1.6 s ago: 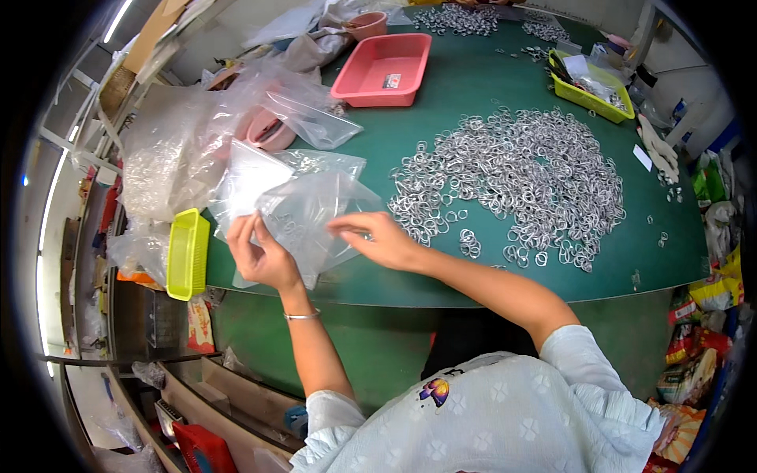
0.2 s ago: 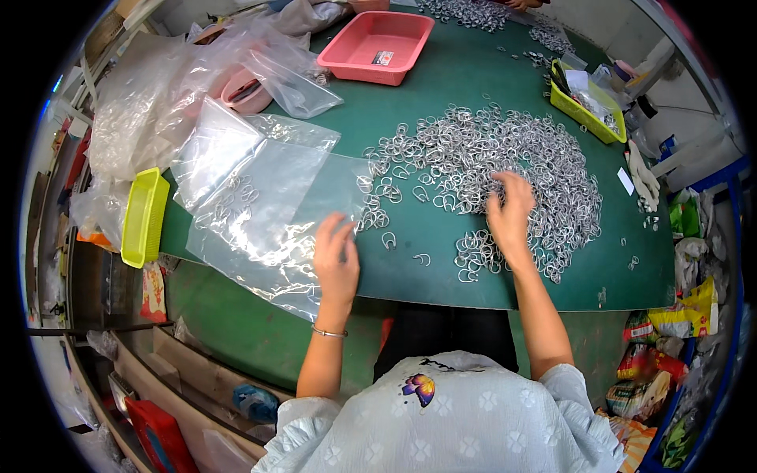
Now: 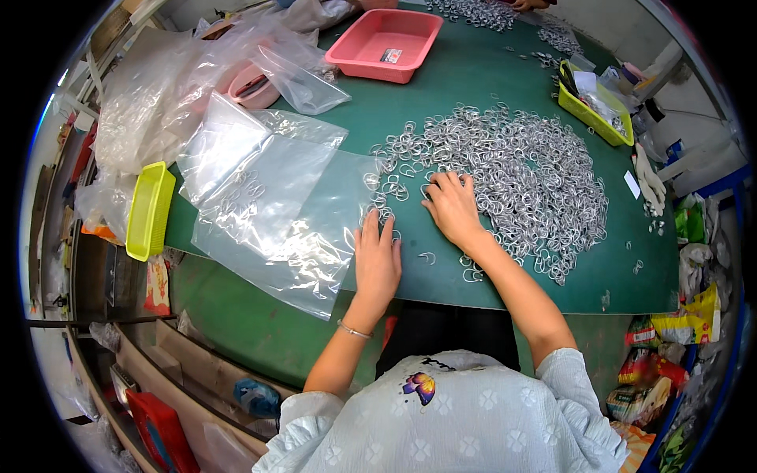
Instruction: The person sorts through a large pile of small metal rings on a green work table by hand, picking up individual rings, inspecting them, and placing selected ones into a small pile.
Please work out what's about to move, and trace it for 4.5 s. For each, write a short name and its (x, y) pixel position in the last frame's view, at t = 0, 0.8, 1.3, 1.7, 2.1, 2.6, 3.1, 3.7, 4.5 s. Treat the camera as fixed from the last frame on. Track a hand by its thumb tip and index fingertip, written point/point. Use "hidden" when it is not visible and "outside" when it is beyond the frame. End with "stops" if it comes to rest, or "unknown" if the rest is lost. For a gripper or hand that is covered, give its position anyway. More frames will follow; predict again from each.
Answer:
handful of silver metal rings: hidden hidden hidden hidden hidden hidden hidden (422, 222) (415, 263)
left hand: (396, 242)/(392, 221) (410, 239)/(401, 215) (417, 236)/(420, 214) (415, 241)/(419, 224) (432, 229)/(429, 211) (395, 233)/(395, 225) (399, 245)/(395, 227) (416, 231)/(417, 217) (410, 259)/(421, 240)
right hand: (431, 201)/(432, 191) (401, 187)/(411, 185) (434, 166)/(428, 163) (424, 172)/(425, 173) (449, 202)/(443, 214) (468, 206)/(456, 214) (420, 195)/(424, 192) (434, 221)/(429, 216) (438, 230)/(440, 232)

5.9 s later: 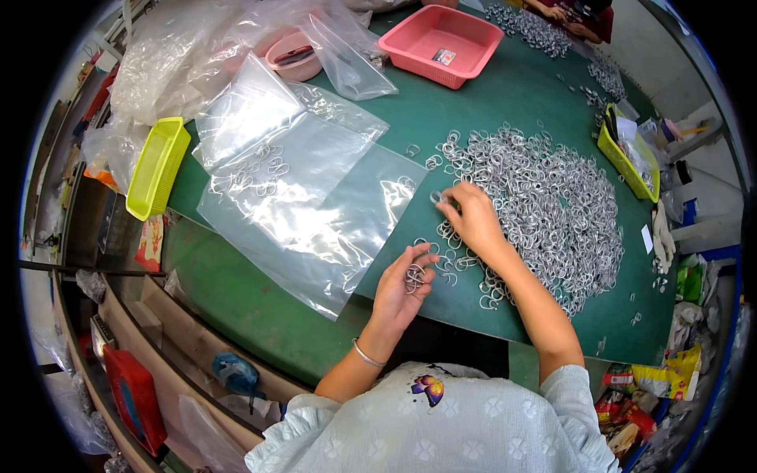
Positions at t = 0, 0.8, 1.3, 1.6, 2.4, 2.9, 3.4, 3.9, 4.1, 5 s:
handful of silver metal rings: (414, 278) (416, 277) (421, 270) (422, 276) (424, 278) (422, 282) (421, 282) (424, 285) (424, 288) (434, 295)
small tangle of silver rings: (438, 197) (435, 197) (456, 248) (456, 253) (462, 254) (460, 260) (458, 264) (460, 268) (463, 269) (472, 283)
left hand: (405, 248)/(425, 249) (421, 250)/(429, 239) (444, 255)/(448, 251) (444, 259)/(447, 258) (451, 268)/(455, 261) (447, 268)/(451, 263) (446, 268)/(450, 264) (448, 274)/(454, 262) (451, 275)/(457, 262) (461, 290)/(469, 277)
right hand: (440, 211)/(446, 204) (433, 204)/(431, 192) (457, 255)/(453, 244) (464, 254)/(459, 249) (471, 253)/(464, 243) (469, 260)/(461, 247) (469, 270)/(468, 254) (473, 268)/(472, 257) (474, 269)/(474, 261) (477, 277)/(476, 273)

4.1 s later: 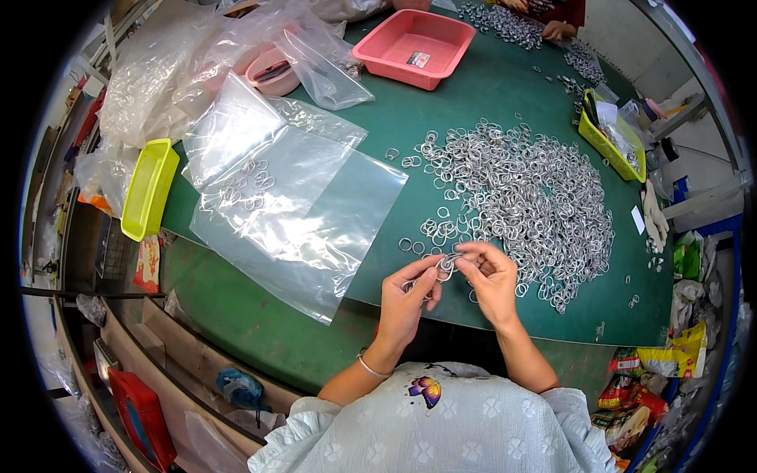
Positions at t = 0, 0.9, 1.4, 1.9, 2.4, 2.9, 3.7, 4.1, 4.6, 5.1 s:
handful of silver metal rings: (410, 285) (420, 291) (423, 302) (423, 306) (409, 304) (421, 313) (414, 284) stops
small tangle of silver rings: (447, 264) (457, 276) (463, 257) hidden hidden hidden hidden hidden hidden hidden
left hand: (435, 270)/(441, 257) (446, 284)/(453, 271) (435, 283)/(453, 272) (428, 276)/(443, 281) (413, 282)/(426, 273) (429, 285)/(445, 281) (438, 272)/(442, 265) (436, 273)/(441, 263) (431, 269)/(436, 258) (437, 273)/(440, 266)
right hand: (458, 262)/(457, 255) (461, 270)/(459, 266) (473, 249)/(470, 246) (452, 260)/(449, 255) (452, 226)/(451, 219) (453, 236)/(454, 225) (459, 265)/(452, 254) (469, 265)/(465, 258) (466, 266)/(464, 250) (452, 277)/(447, 265)

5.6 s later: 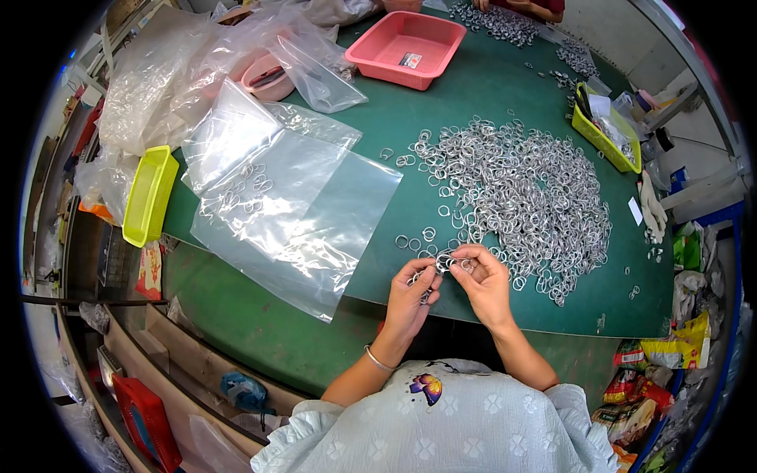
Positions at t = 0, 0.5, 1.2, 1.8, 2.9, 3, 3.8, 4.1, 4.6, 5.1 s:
handful of silver metal rings: (419, 285) (419, 288) (423, 287) (440, 297) (448, 297) (448, 297) (473, 228) (467, 221) (465, 221) (468, 212)
small tangle of silver rings: (447, 263) (455, 260) (456, 267) hidden (485, 286) (487, 284) hidden hidden hidden hidden
left hand: (431, 268)/(434, 263) (422, 267)/(430, 260) (445, 275)/(450, 274) (443, 273)/(456, 270) (466, 298)/(474, 284) (465, 297)/(474, 284) (495, 218)/(496, 210) (461, 189)/(480, 210) (467, 196)/(477, 208) (488, 210)/(490, 203)
right hand: (452, 270)/(453, 255) (457, 266)/(459, 250) (464, 272)/(465, 255) (456, 277)/(447, 268) (494, 273)/(491, 277) (499, 269)/(494, 276) (503, 182)/(508, 179) (502, 180)/(505, 171) (524, 182)/(518, 185) (516, 205)/(509, 203)

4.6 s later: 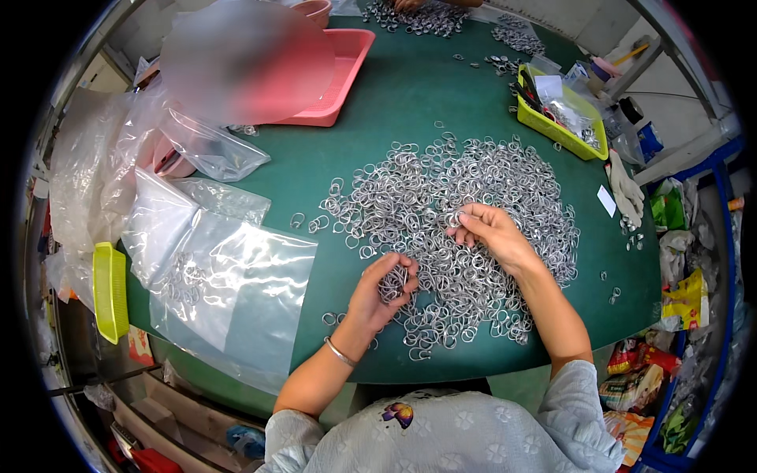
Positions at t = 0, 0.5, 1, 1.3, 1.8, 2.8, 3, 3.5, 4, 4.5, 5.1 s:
handful of silver metal rings: (393, 284) (395, 273) (383, 273) (380, 275) (363, 269) (337, 259) (338, 259) (339, 260) (341, 263) (362, 262) (371, 267)
left hand: (391, 255)/(404, 265) (416, 266)/(420, 254) (387, 249)/(398, 249) (363, 243)/(386, 254) (345, 242)/(363, 249) (315, 238)/(329, 230) (316, 238)/(329, 232) (318, 241)/(330, 235) (320, 242)/(331, 237) (343, 234)/(359, 226) (358, 233)/(373, 248)
right hand: (459, 219)/(452, 223) (448, 256)/(440, 254) (463, 240)/(458, 239) (443, 235)/(452, 230) (392, 238)/(389, 200) (381, 254)/(369, 223) (411, 262)/(401, 250) (381, 241)/(375, 208) (397, 225)/(400, 214) (385, 228)/(388, 223) (388, 225)/(379, 211)

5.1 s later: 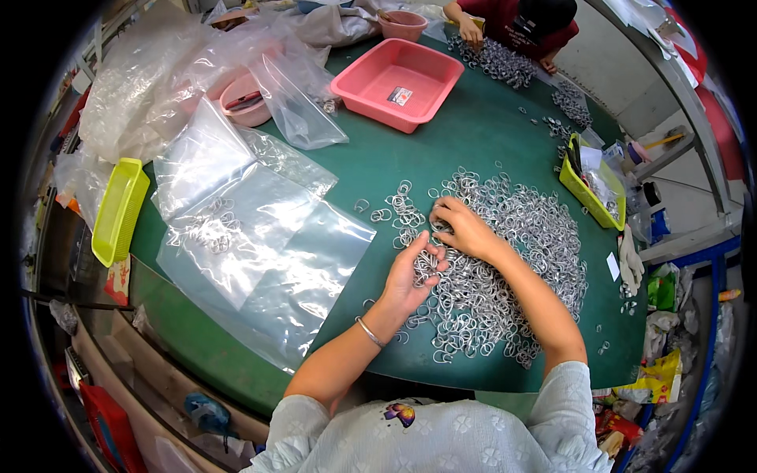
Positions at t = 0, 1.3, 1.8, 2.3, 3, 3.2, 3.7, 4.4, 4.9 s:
handful of silver metal rings: (425, 266) (439, 280) (452, 291) (443, 287) (448, 292) (447, 294) (453, 305) (444, 297) (424, 353)
left hand: (422, 233)/(431, 250) (455, 260)/(462, 260) (469, 273)/(475, 264) (454, 264)/(468, 263) (459, 267)/(468, 276) (462, 268)/(463, 280) (466, 268)/(474, 296) (460, 270)/(461, 284) (441, 327)/(439, 338)
right hand: (439, 237)/(435, 222) (505, 253)/(498, 250) (476, 276)/(473, 276) (503, 248)/(504, 248) (508, 249)/(510, 247) (524, 249)/(514, 251) (496, 280)/(487, 273) (503, 289)/(508, 279) (537, 301)/(540, 293)

